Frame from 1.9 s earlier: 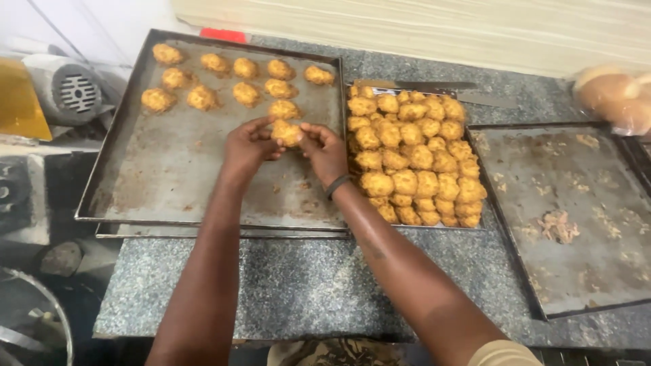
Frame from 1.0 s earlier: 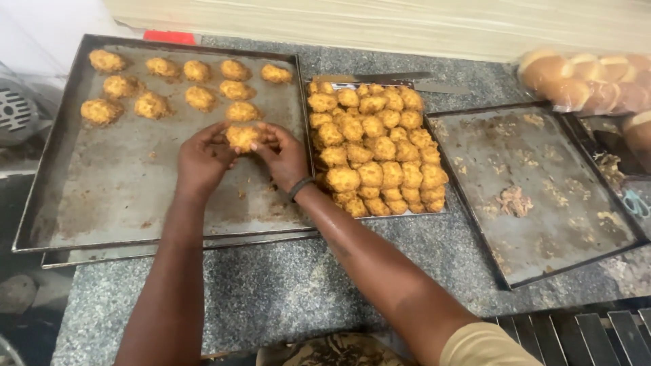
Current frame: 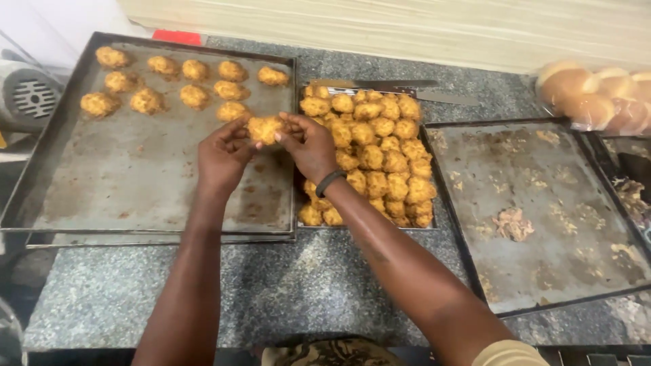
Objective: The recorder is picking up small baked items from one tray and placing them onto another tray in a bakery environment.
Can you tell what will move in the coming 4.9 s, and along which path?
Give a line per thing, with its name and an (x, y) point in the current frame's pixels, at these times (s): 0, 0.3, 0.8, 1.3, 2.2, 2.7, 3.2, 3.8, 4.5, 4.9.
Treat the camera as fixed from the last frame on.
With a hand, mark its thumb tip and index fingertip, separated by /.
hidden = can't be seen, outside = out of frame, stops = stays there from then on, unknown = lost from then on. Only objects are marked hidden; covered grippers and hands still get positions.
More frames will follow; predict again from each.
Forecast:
golden baked ball: (265, 129) (296, 125) (339, 119) (380, 119) (397, 129) (397, 131) (409, 123) (398, 126) stops
left hand: (259, 145)/(247, 118) (293, 140)/(282, 114) (335, 134)/(329, 106) (379, 126)/(376, 105) (403, 131)/(398, 124) (401, 136)/(396, 126) (423, 140)/(411, 128) (411, 143)/(404, 118) (405, 139)/(401, 119) (403, 135)/(400, 119)
right hand: (277, 136)/(281, 115) (309, 132)/(315, 112) (356, 126)/(361, 107) (397, 125)/(402, 108) (412, 136)/(414, 131) (414, 137)/(416, 128) (420, 118)/(418, 107) (404, 125)/(404, 114) (407, 124)/(408, 118) (406, 119)/(407, 117)

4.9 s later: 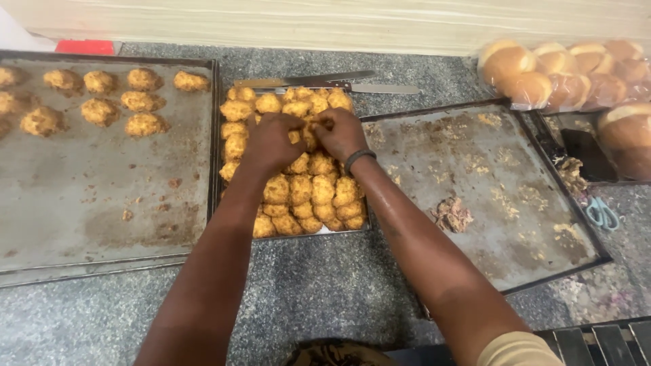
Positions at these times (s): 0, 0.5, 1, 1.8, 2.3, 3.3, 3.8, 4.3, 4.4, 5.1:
golden baked ball: (310, 135) (263, 143) stops
golden baked ball: (145, 124) (145, 124) (145, 124) (152, 139) (157, 136) (205, 119) (292, 113) (338, 132) (338, 134) (335, 137)
left hand: (305, 145)/(302, 127) (251, 143)/(246, 124) (93, 143)/(85, 120) (92, 153)/(85, 133) (92, 156)/(93, 128) (154, 127)/(150, 110) (261, 114)/(259, 101) (318, 129)/(324, 121) (321, 131)/(327, 122) (324, 136)/(324, 126)
right hand: (312, 126)/(316, 124) (259, 125)/(265, 121) (134, 156)/(138, 144) (118, 152)/(114, 122) (125, 150)/(121, 123) (166, 137)/(175, 104) (271, 127)/(292, 108) (328, 143)/(344, 129) (330, 144)/(347, 130) (325, 147)/(341, 133)

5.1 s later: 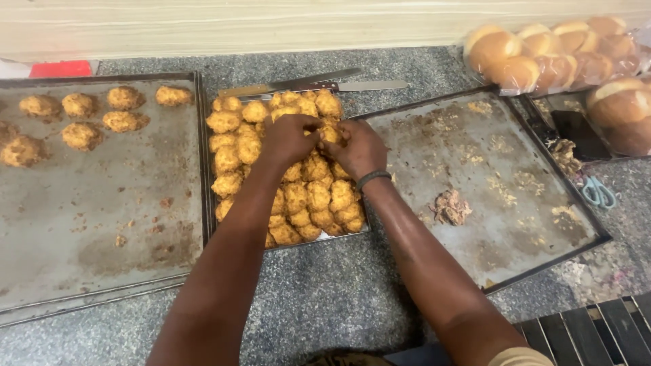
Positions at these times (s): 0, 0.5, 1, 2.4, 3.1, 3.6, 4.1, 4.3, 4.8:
golden baked ball: (330, 133) (327, 134) (320, 142) stops
left hand: (322, 135)/(320, 124) (320, 140)/(320, 124) (304, 126)/(300, 104) outside outside outside outside outside outside
right hand: (324, 146)/(339, 130) (333, 141)/(341, 130) (337, 131)/(345, 117) (11, 211)/(13, 199) outside outside outside stops

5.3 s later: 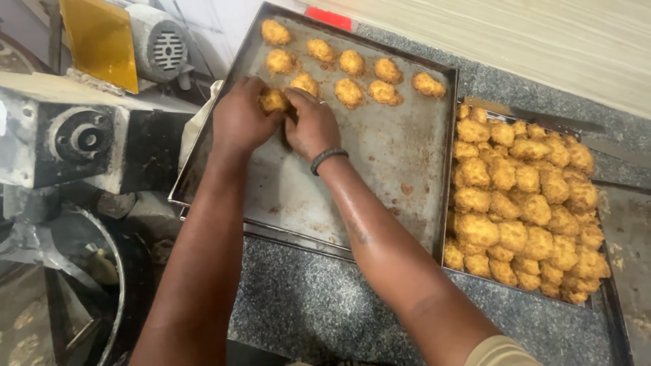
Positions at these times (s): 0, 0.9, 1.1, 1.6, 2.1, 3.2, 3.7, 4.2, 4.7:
golden baked ball: (273, 100) (286, 97) (293, 94) (326, 116) (371, 122) (508, 116) (501, 122) (498, 127) (493, 134)
left hand: (281, 111)/(266, 92) (290, 107)/(283, 82) (289, 109)/(287, 75) (315, 126)/(321, 97) (365, 128)/(363, 105) (513, 110)/(513, 99) (508, 120)/(505, 110) (501, 130)/(502, 122) (502, 140)/(502, 125)
right hand: (287, 117)/(283, 89) (293, 108)/(294, 84) (295, 110)/(301, 84) (326, 134)/(335, 104) (377, 143)/(390, 114) (516, 128)/(537, 107) (510, 132)/(523, 123) (506, 136)/(516, 134) (512, 134)/(521, 134)

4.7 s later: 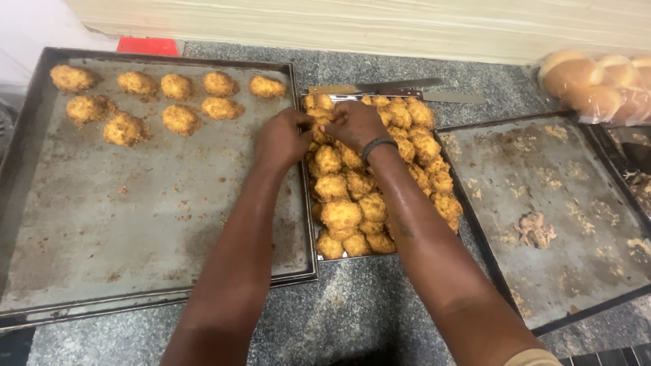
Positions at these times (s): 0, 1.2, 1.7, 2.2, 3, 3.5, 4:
golden baked ball: (123, 129) (123, 129) (123, 135) (145, 145) (164, 160) (173, 162) (206, 148)
left hand: (315, 138)/(312, 123) (59, 156)/(47, 135) (61, 162)/(52, 137) (76, 160)/(66, 141) (98, 161)/(94, 144) (127, 169)/(122, 152) (175, 160)/(168, 143)
right hand: (323, 130)/(333, 126) (122, 169)/(124, 143) (103, 154)/(87, 129) (103, 173)/(106, 147) (133, 192)/(123, 154) (146, 192)/(146, 163) (192, 180)/(193, 149)

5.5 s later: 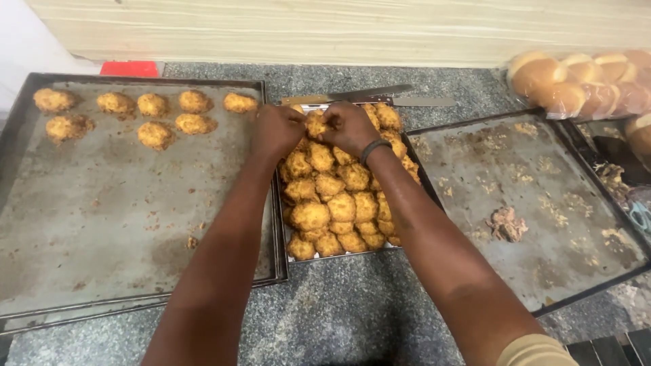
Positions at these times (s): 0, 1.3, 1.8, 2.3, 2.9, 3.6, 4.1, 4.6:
golden baked ball: (317, 124) (317, 128) (301, 143) (301, 143) (301, 143) (301, 143) (301, 143) hidden
golden baked ball: (155, 134) (155, 134) (155, 134) (155, 134) (159, 141) (173, 144) (207, 132) (302, 116)
left hand: (304, 125)/(305, 120) (289, 127)/(285, 114) (174, 142)/(169, 133) (73, 178)/(67, 161) (97, 171)/(91, 142) (107, 161)/(107, 139) (158, 147)/(154, 127) (279, 124)/(275, 111)
right hand: (320, 136)/(324, 127) (323, 132)/(324, 127) (201, 163)/(204, 154) (131, 180)/(134, 157) (122, 172)/(120, 145) (125, 175)/(127, 152) (173, 163)/(179, 128) (291, 139)/(304, 114)

